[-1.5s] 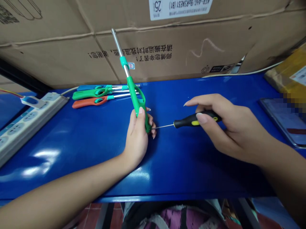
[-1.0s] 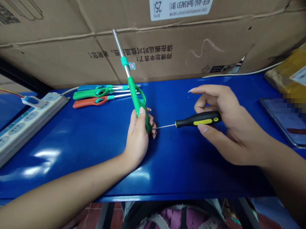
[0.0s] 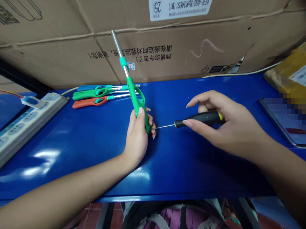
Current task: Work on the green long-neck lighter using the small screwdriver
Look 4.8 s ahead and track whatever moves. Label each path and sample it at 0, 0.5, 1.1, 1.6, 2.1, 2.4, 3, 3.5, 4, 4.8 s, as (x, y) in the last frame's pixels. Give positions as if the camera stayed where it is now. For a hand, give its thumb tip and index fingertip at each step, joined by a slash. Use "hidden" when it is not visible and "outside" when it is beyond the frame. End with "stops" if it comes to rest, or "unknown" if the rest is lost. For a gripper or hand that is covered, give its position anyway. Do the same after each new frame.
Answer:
green long-neck lighter: (135, 97) (135, 98) (147, 100) (153, 101) (153, 100) (152, 105) (144, 103) (140, 106) (145, 104) (142, 107)
black and yellow screwdriver: (191, 121) (203, 111) (190, 137) (182, 144) (185, 141) (179, 148) (182, 141) (179, 141) (191, 128) (180, 99)
left hand: (145, 106)/(149, 112) (145, 106)/(150, 111) (155, 113)/(165, 117) (161, 115)/(170, 119) (165, 115)/(170, 117) (166, 118)/(168, 122) (165, 122)/(167, 118) (162, 117)/(163, 114) (161, 114)/(163, 114) (170, 115)/(162, 116)
right hand: (184, 121)/(188, 110) (196, 114)/(207, 98) (172, 141)/(168, 132) (172, 142)/(169, 140) (174, 139)/(173, 137) (171, 142)/(172, 141) (172, 134)/(173, 139) (171, 135)/(173, 138) (175, 131)/(174, 130) (165, 130)/(167, 121)

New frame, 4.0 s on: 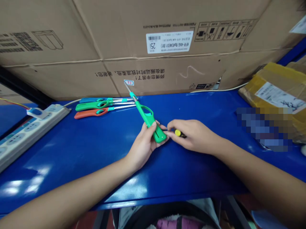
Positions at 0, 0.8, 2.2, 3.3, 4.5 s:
green long-neck lighter: (143, 114) (140, 117) (134, 123) (158, 119) (168, 143)
black and yellow screwdriver: (181, 134) (172, 111) (172, 111) (165, 101) (165, 124)
left hand: (157, 123)/(159, 123) (164, 123)/(158, 125) (155, 125)/(154, 127) (161, 132)/(161, 133) (161, 152)/(164, 141)
right hand: (169, 138)/(168, 137) (161, 137)/(162, 129) (162, 139)/(162, 131) (164, 106)/(164, 98) (165, 125)/(161, 112)

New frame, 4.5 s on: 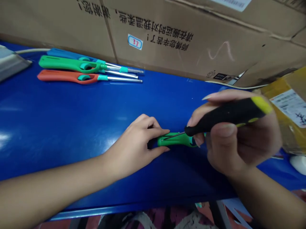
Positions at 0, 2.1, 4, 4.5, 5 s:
black and yellow screwdriver: (213, 121) (195, 121) (195, 125) (203, 120) (199, 127)

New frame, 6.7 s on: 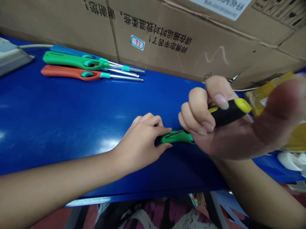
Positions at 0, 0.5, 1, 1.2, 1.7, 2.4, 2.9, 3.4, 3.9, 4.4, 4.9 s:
black and yellow screwdriver: (218, 116) (211, 120) (235, 116) (222, 122) (208, 114) (213, 118) (208, 115) (213, 120) (232, 121) (229, 110) (221, 114)

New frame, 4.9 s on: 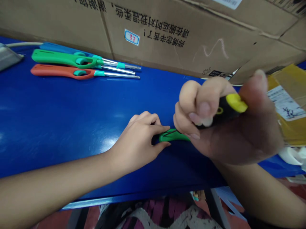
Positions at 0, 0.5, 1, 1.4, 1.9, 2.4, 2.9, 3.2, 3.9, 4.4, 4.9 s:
green long-neck lighter: (175, 135) (170, 136) (175, 136) (174, 136) (169, 138) (177, 136) (169, 137) (172, 137) (167, 138) (170, 137) (171, 136)
black and yellow screwdriver: (219, 111) (208, 121) (214, 109) (214, 113) (203, 116) (196, 115) (212, 117) (212, 116) (203, 120) (213, 117) hidden
left hand: (168, 141)/(170, 135) (168, 140)/(166, 139) (167, 140)/(168, 133) (166, 140)/(166, 136) stops

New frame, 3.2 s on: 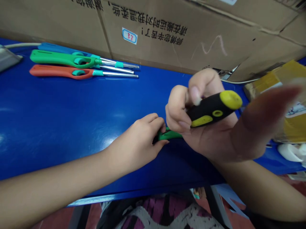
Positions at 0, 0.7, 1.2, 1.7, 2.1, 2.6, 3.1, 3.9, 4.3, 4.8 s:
black and yellow screwdriver: (207, 112) (198, 116) (207, 113) hidden (206, 114) hidden hidden (215, 143) (208, 106) hidden

